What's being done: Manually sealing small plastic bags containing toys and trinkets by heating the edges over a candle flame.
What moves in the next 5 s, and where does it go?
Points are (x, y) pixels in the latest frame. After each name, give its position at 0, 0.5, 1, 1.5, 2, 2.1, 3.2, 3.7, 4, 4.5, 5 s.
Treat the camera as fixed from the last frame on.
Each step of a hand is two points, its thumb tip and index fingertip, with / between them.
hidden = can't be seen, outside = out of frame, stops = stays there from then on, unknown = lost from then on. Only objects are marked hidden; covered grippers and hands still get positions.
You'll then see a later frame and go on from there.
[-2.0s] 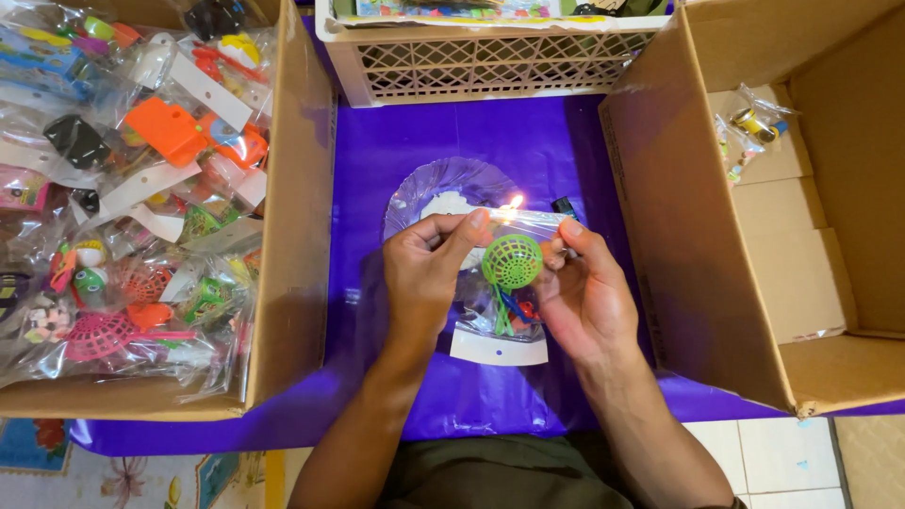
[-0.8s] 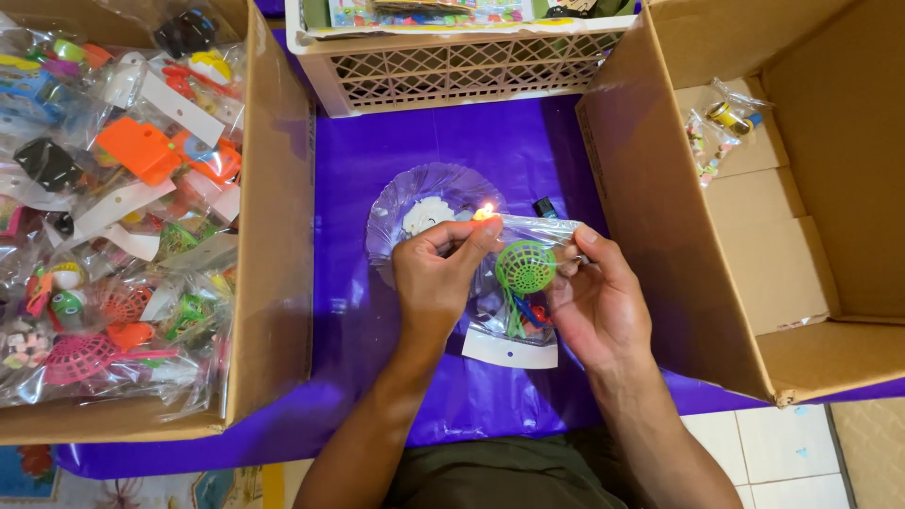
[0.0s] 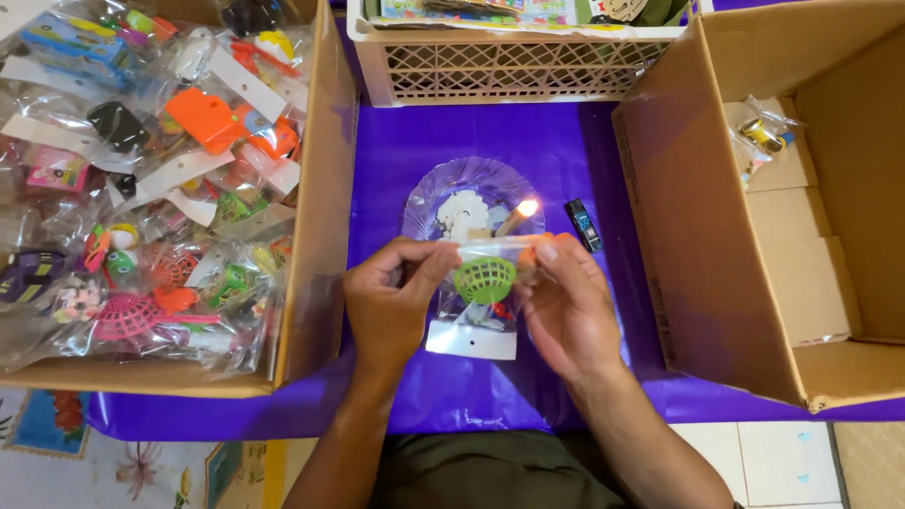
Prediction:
clear bag with green toy net: (479, 297) (486, 332) (486, 343) (499, 357) (508, 365) (508, 366) (505, 364) (549, 443) (491, 371) (508, 361) (510, 372)
left hand: (456, 247)/(451, 248) (476, 291)/(462, 293) (480, 299)/(466, 303) (502, 321)/(492, 319) (528, 349)/(522, 338) (534, 372)/(526, 316) (485, 326)/(454, 340) (537, 384)/(546, 365) (509, 369)/(514, 365) (505, 364)/(513, 344) (520, 370)/(526, 348)
right hand: (540, 247)/(542, 258) (543, 298)/(542, 291) (548, 348)/(541, 278) (526, 399)/(535, 273) (528, 346)/(533, 343) (526, 350)/(532, 347) (538, 343)/(542, 340) (532, 348)/(530, 331) (593, 389)/(559, 332) (531, 360)/(532, 351) (545, 346)/(548, 342)

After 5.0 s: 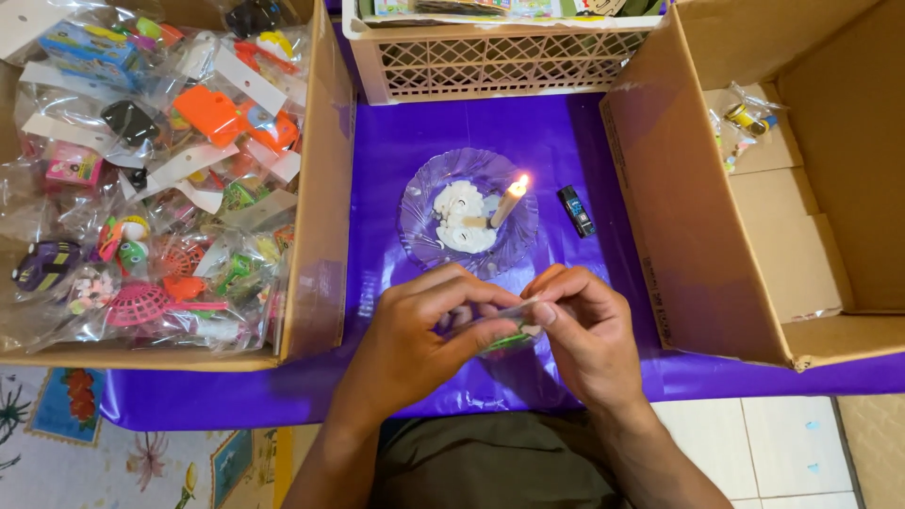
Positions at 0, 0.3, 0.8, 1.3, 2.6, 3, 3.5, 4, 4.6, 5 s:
clear bag with green toy net: (505, 331) (500, 326) (495, 305) (492, 273) (478, 263) (482, 262) (501, 258) (507, 260) (487, 269) (518, 262)
left hand: (513, 326)/(518, 306) (505, 299)/(503, 292) (499, 274)/(501, 266) (475, 229)/(473, 228) (442, 195)/(449, 209) (446, 194)/(452, 208) (470, 190)/(475, 203) (474, 189)/(479, 203) (451, 198)/(455, 211) (490, 193)/(497, 201)
right hand: (537, 307)/(540, 304) (538, 295)/(541, 291) (530, 271)/(535, 275) (539, 224)/(538, 233) (520, 199)/(522, 212) (522, 200)/(523, 212) (544, 195)/(544, 210) (548, 196)/(548, 209) (525, 201)/(527, 218) (569, 200)/(567, 220)

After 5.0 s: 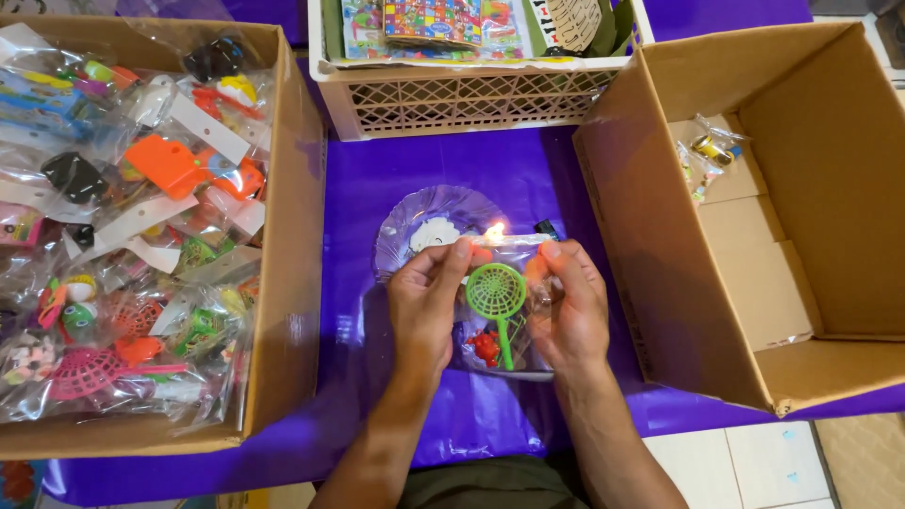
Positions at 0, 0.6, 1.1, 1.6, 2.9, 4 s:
clear bag with green toy net: (499, 308) (472, 315) (501, 312) (527, 326) (464, 313) (480, 345)
left hand: (469, 241)/(476, 246) (430, 248)/(437, 245) (476, 240)/(472, 237) (513, 247)/(507, 248) (424, 250)/(423, 245) (481, 334)/(469, 290)
right hand: (549, 243)/(547, 263) (511, 250)/(508, 265) (550, 250)/(546, 264) (582, 267)/(583, 287) (505, 242)/(508, 261) (501, 331)/(504, 319)

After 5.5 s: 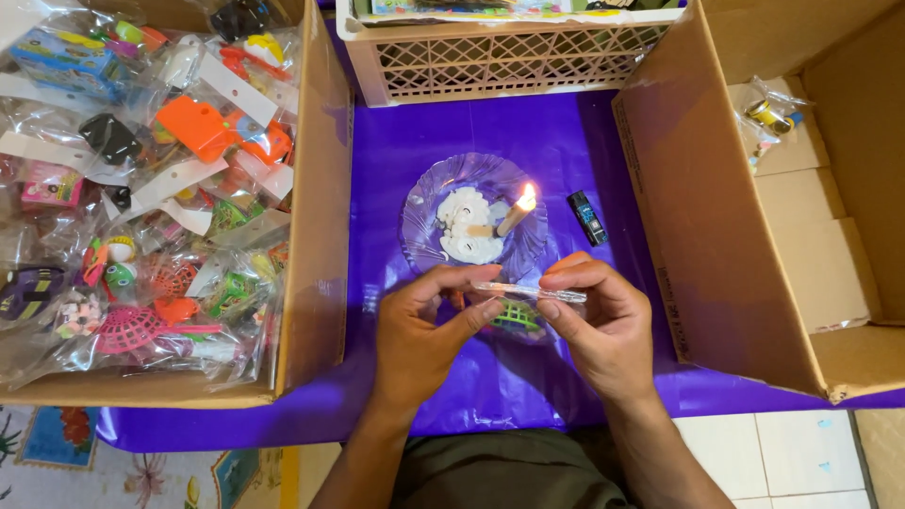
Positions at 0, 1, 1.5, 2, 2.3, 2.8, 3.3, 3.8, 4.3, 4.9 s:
clear bag with green toy net: (515, 312) (510, 305) (503, 310) (503, 318) (500, 318) (499, 323) (526, 330) (546, 342) (539, 335) (530, 333)
thin clear plastic strip: hidden hidden hidden hidden hidden hidden (548, 287) (563, 288) (573, 289) (562, 298)
left hand: (507, 305)/(493, 272) (506, 307)/(498, 274) (496, 289)/(501, 276) (509, 294)/(514, 294) (494, 291)/(498, 303) (489, 288)/(497, 273) (513, 300)/(514, 274) (552, 345)/(535, 253) (537, 343)/(540, 303) (534, 345)/(539, 312)
right hand: (540, 298)/(546, 284) (548, 290)/(550, 284) (545, 294)/(546, 278) (538, 295)/(538, 287) (535, 298)/(534, 289) (539, 294)/(537, 286) (549, 344)/(582, 257) (592, 318)/(607, 273) (618, 313)/(604, 274) (576, 307)/(578, 294)

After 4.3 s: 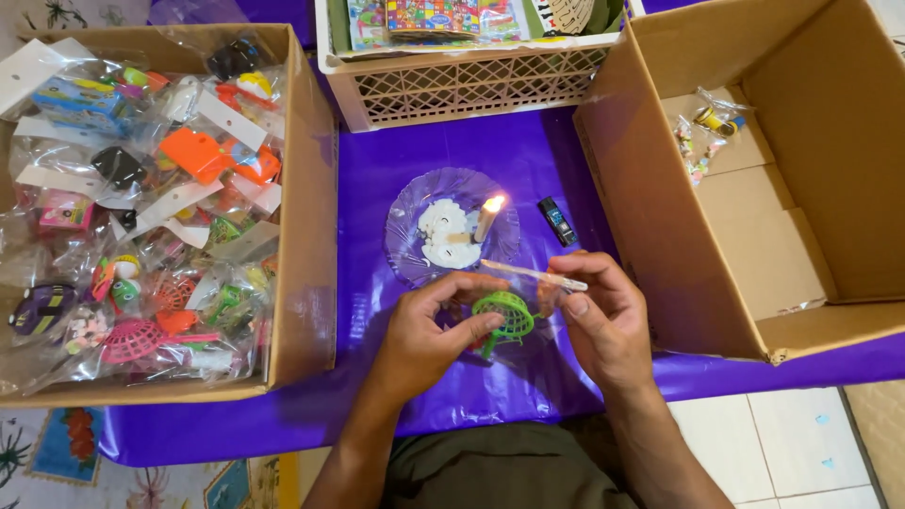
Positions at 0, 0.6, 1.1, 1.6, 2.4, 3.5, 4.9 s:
clear bag with green toy net: (506, 317) (497, 314) (485, 314) (465, 311) (457, 324) (466, 324) (486, 364)
thin clear plastic strip: (534, 274) (524, 281) (554, 277) (574, 262) (557, 281) (558, 253) (558, 253)
left hand: (504, 323)/(505, 288) (501, 325)/(502, 293) (489, 322)/(489, 292) (466, 310)/(464, 284) (468, 336)/(465, 292) (474, 325)/(476, 288) (463, 319)/(467, 313)
right hand: (573, 291)/(562, 260) (536, 288)/(537, 277) (564, 261)/(572, 252) (591, 248)/(598, 239) (555, 279)/(555, 260) (504, 302)/(503, 274) (493, 312)/(490, 306)

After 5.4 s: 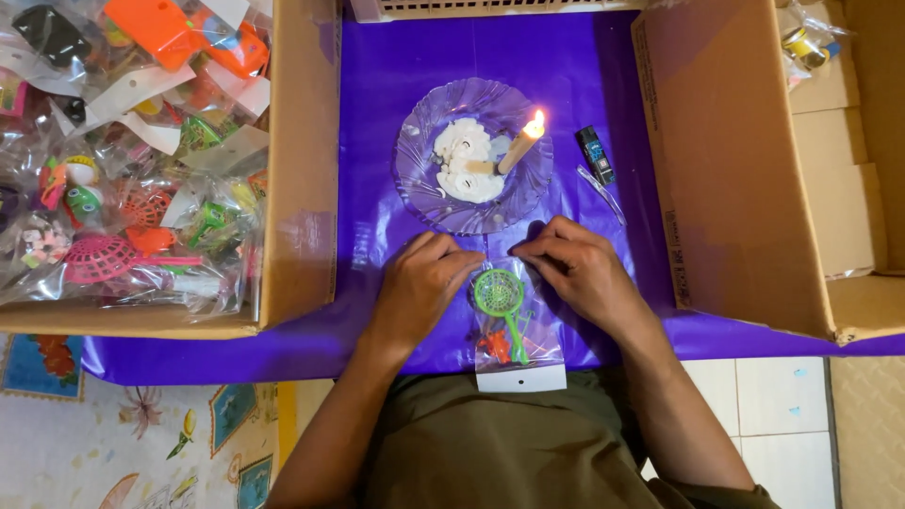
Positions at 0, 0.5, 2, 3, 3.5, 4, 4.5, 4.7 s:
clear bag with green toy net: (509, 321) (515, 321) (521, 327) (504, 332) (498, 331) (512, 324) (503, 308) (513, 282)
left hand: (476, 261)/(479, 263) (476, 272)/(477, 272) (485, 271)/(480, 262) (478, 292)/(476, 288) (474, 290)/(465, 292) (480, 303)/(472, 305) (482, 291)/(476, 288) (498, 286)/(490, 255)
right hand: (523, 259)/(512, 254) (530, 269)/(522, 266) (516, 271)/(518, 260) (507, 286)/(517, 285) (535, 285)/(547, 284) (551, 309)/(558, 303) (539, 287)/(547, 288) (551, 285)/(556, 283)

